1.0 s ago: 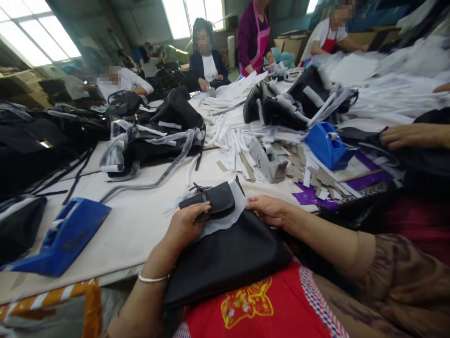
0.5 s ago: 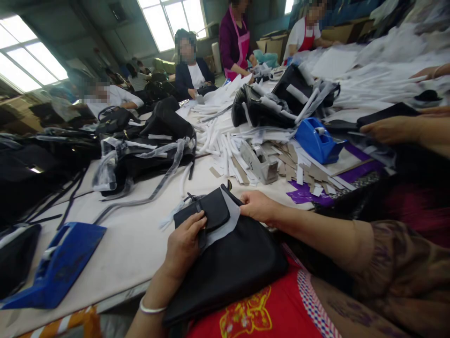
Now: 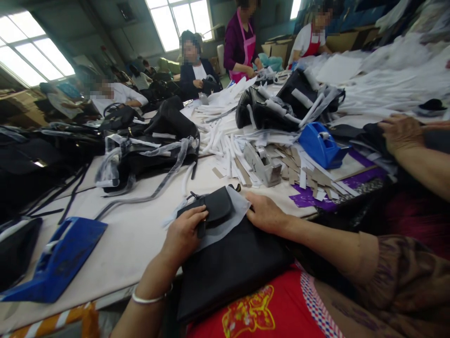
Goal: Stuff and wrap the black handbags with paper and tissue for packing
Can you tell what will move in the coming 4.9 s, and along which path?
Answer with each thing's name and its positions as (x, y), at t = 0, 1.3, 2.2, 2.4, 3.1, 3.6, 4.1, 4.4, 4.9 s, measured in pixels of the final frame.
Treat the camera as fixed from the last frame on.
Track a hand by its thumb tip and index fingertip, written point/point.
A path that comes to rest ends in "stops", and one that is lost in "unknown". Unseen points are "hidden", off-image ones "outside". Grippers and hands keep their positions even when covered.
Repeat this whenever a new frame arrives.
black handbag: (229, 249) (226, 243) (226, 244) (223, 243) (226, 244) (221, 246) (220, 242) stops
white tissue sheet: (226, 222) (219, 203) (205, 176) stops
left hand: (203, 222)/(209, 214) (190, 232)/(189, 229) (188, 226)/(190, 226) (185, 224)/(187, 231) (201, 211)/(189, 221) (184, 213)/(186, 226) (185, 219)/(186, 225) (179, 221)/(184, 228) (187, 223)/(188, 214)
right hand: (249, 210)/(251, 209) (248, 212)/(254, 212) (241, 203)/(250, 210) (240, 203)/(249, 209) (243, 210)/(249, 212) (236, 206)/(248, 212) (230, 197)/(239, 205) (227, 202)/(233, 203) (231, 203)/(234, 203)

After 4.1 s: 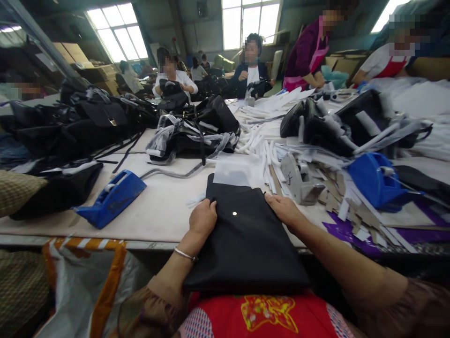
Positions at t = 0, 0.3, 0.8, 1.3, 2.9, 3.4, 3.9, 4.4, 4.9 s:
black handbag: (241, 235) (241, 233) (242, 235) (245, 237) (239, 246) (240, 248) (241, 249) (238, 247) (240, 244)
white tissue sheet: (239, 171) (239, 171) (239, 171) (239, 171) (231, 197) (230, 202) (227, 205) (231, 216) (230, 217)
left hand: (214, 202)/(212, 209) (209, 202)/(210, 210) (216, 207)/(218, 199) (247, 253)/(234, 209) (242, 254)/(230, 207) (242, 255)/(231, 210) (241, 254)/(234, 215) (233, 247)/(228, 214) (201, 211)/(199, 197)
right hand: (264, 197)/(269, 208) (258, 202)/(262, 205) (260, 204)/(263, 205) (260, 203)/(262, 198) (233, 223)/(229, 225) (238, 227)/(232, 233) (234, 230)/(235, 232) (225, 218)/(218, 207) (224, 233)/(218, 211)

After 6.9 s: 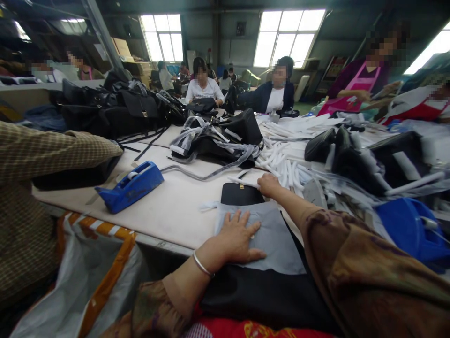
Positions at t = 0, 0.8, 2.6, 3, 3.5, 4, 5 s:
white tissue sheet: (260, 238) (263, 240) (258, 258) (250, 257) (251, 252) (248, 251) (253, 255)
white foam strip: (246, 182) (239, 210) hidden hidden hidden hidden hidden
left hand: (267, 258)/(261, 222) (268, 259)/(259, 225) (241, 247)/(242, 231) (233, 245)/(222, 225) (236, 247)/(223, 220) (236, 247)/(226, 226) (238, 248)/(228, 225)
right hand: (257, 186)/(259, 182) (260, 213)/(255, 214) (257, 238)/(255, 241) (256, 252)/(255, 246) (254, 234)/(254, 238) (253, 238)/(253, 239) (256, 240)/(261, 250)

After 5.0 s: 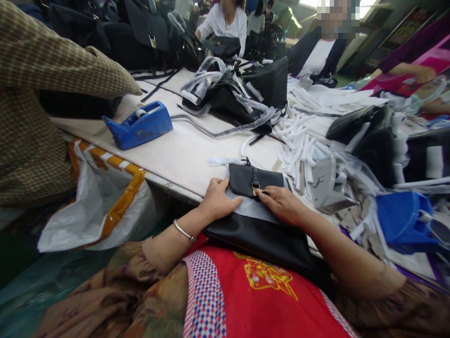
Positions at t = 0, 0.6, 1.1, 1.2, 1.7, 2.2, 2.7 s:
black handbag: (260, 218) (258, 217) (256, 214) (257, 213) (273, 244) (294, 242) (332, 163)
white tissue sheet: (253, 207) (251, 206) (259, 208) (260, 207) (276, 234) (303, 235) (339, 184)
left hand: (240, 199)/(233, 179) (240, 197)/(234, 179) (241, 187)/(227, 181) (243, 188)/(228, 183) (263, 212)/(251, 198) (295, 208)/(280, 189) (318, 136)/(297, 136)
right hand: (259, 194)/(261, 204) (256, 197)/(258, 203) (287, 201)/(293, 187) (289, 204)/(286, 200) (322, 229)/(307, 213) (345, 218)/(328, 211) (388, 179)/(356, 155)

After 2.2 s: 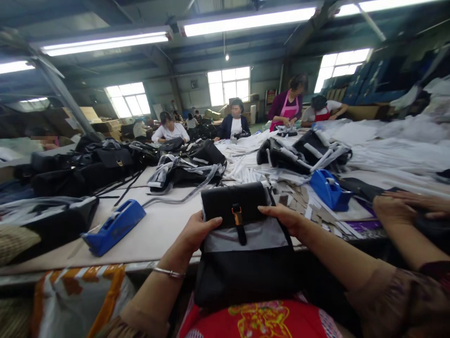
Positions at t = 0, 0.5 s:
black handbag: (243, 244) (235, 186)
white tissue sheet: (245, 236) (243, 194)
left hand: (223, 220)/(220, 214) (219, 178)/(218, 181)
right hand: (258, 210)/(255, 211) (255, 181)/(244, 176)

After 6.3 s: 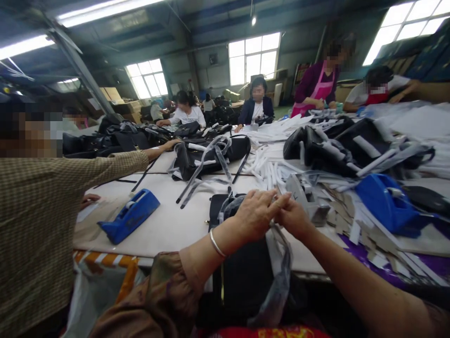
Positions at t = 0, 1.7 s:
right hand: (268, 207)/(265, 207) (261, 172)/(257, 173)

